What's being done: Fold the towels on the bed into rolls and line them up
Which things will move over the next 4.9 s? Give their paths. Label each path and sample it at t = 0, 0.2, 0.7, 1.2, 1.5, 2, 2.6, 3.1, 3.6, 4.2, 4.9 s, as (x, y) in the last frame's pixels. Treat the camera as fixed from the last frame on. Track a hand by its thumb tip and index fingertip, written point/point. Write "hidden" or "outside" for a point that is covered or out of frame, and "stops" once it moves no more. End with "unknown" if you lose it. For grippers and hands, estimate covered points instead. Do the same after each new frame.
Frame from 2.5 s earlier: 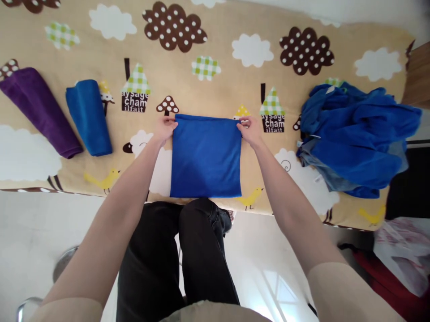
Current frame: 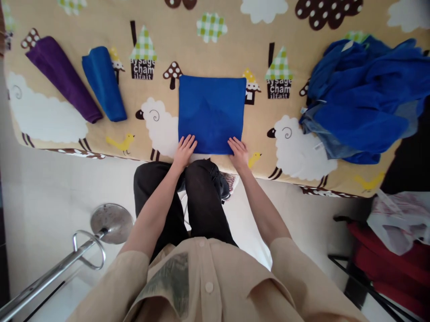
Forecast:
blue towel: (212, 115) (211, 114) (209, 121) (212, 127) (212, 127) (212, 125) (212, 129) (211, 134) (212, 134) (211, 139) (211, 138)
left hand: (192, 152)/(198, 143) (188, 149)/(195, 143) (179, 148)/(182, 145) (180, 148)/(179, 147) (181, 149)/(178, 145) (184, 155)/(191, 143) (179, 151)/(184, 146) (179, 149)/(179, 150) (184, 158)/(191, 145) (179, 159)/(188, 149) (181, 150)/(179, 140)
right hand: (233, 154)/(226, 142) (237, 155)/(228, 144) (235, 153)/(234, 151) (240, 150)/(245, 159) (240, 151)/(240, 154) (232, 159)/(227, 149) (237, 155)/(236, 150) (240, 153)/(242, 159) (229, 161)/(229, 152) (238, 162)/(232, 151) (240, 151)/(243, 148)

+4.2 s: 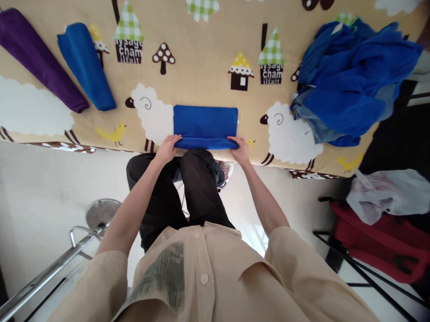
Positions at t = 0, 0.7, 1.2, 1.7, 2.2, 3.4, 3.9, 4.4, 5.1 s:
blue towel: (206, 128) (205, 127) (205, 124) (205, 133) (205, 135) (182, 115) (90, 97) (84, 98) (81, 84)
left hand: (175, 148)/(183, 138) (176, 139)/(174, 129) (186, 142)/(195, 129) (176, 143)/(181, 134) (174, 138)/(171, 136) (146, 119)/(133, 108) (29, 107)/outside (11, 101)/outside (152, 172)/(149, 156)
right hand: (233, 150)/(227, 139) (234, 138)/(237, 136) (228, 137)/(222, 126) (231, 141)/(229, 134) (230, 132)/(235, 125) (196, 129)/(196, 123) (105, 130)/(103, 123) (102, 131)/(95, 107) (283, 127)/(290, 118)

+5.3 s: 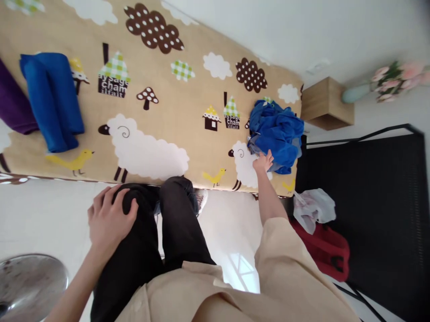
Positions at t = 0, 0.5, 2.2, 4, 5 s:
blue towel with white tag: (277, 146) (275, 144) outside (176, 229) (186, 124)
left hand: (134, 201)/(132, 181) (155, 194)/(156, 175) unknown
right hand: (257, 161)/(259, 154) (275, 156)/(272, 151) outside (318, 200)/(311, 190) (264, 154)/(263, 151)

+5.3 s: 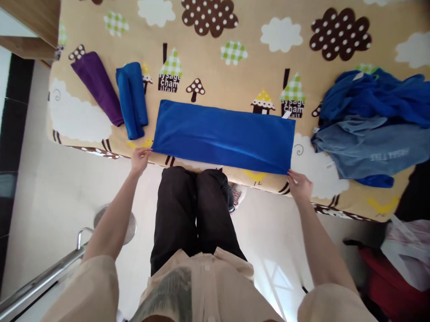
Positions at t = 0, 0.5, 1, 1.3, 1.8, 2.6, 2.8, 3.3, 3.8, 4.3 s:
left hand: (150, 151)/(151, 149) (160, 154)/(164, 150) (197, 145)/(198, 133) (178, 136)/(170, 124) (211, 136)/(214, 123) (172, 99)/(163, 101) (170, 100)/(161, 100) (211, 140)/(212, 141) (226, 169)/(227, 169) (222, 167)/(225, 168)
right hand: (290, 175)/(286, 173) (277, 178)/(276, 171) (224, 150)/(228, 139) (282, 157)/(292, 150) (212, 133)/(214, 121) (297, 121)/(300, 125) (299, 123)/(303, 124) (236, 112)/(237, 110) (225, 114)/(225, 112) (231, 99)/(236, 97)

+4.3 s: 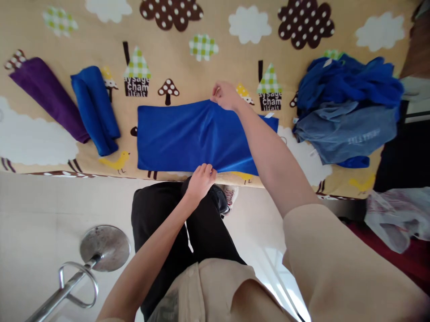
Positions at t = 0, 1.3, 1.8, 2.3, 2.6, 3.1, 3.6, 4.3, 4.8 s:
blue towel with white tag: (208, 137) hidden hidden (210, 121) (215, 52) (204, 127) (204, 132) stops

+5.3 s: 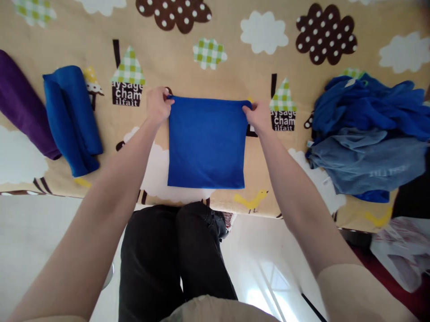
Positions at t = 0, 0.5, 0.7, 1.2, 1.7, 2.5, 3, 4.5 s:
blue towel with white tag: (207, 143) (208, 143) (208, 143) (208, 143) (208, 145) (209, 152) (210, 158) (211, 164)
left hand: (175, 97)/(171, 97) (196, 122)/(191, 105) (204, 158)/(206, 142) (176, 181)/(166, 171) (170, 184)/(168, 178) (169, 192)/(172, 186) (173, 190)/(173, 186) (173, 197)/(180, 189)
right hand: (240, 102)/(243, 106) (226, 119)/(232, 105) (210, 153)/(212, 138) (243, 186)/(247, 179) (239, 181)/(245, 182) (242, 193)/(237, 186) (244, 195)/(245, 192) (243, 198)/(240, 192)

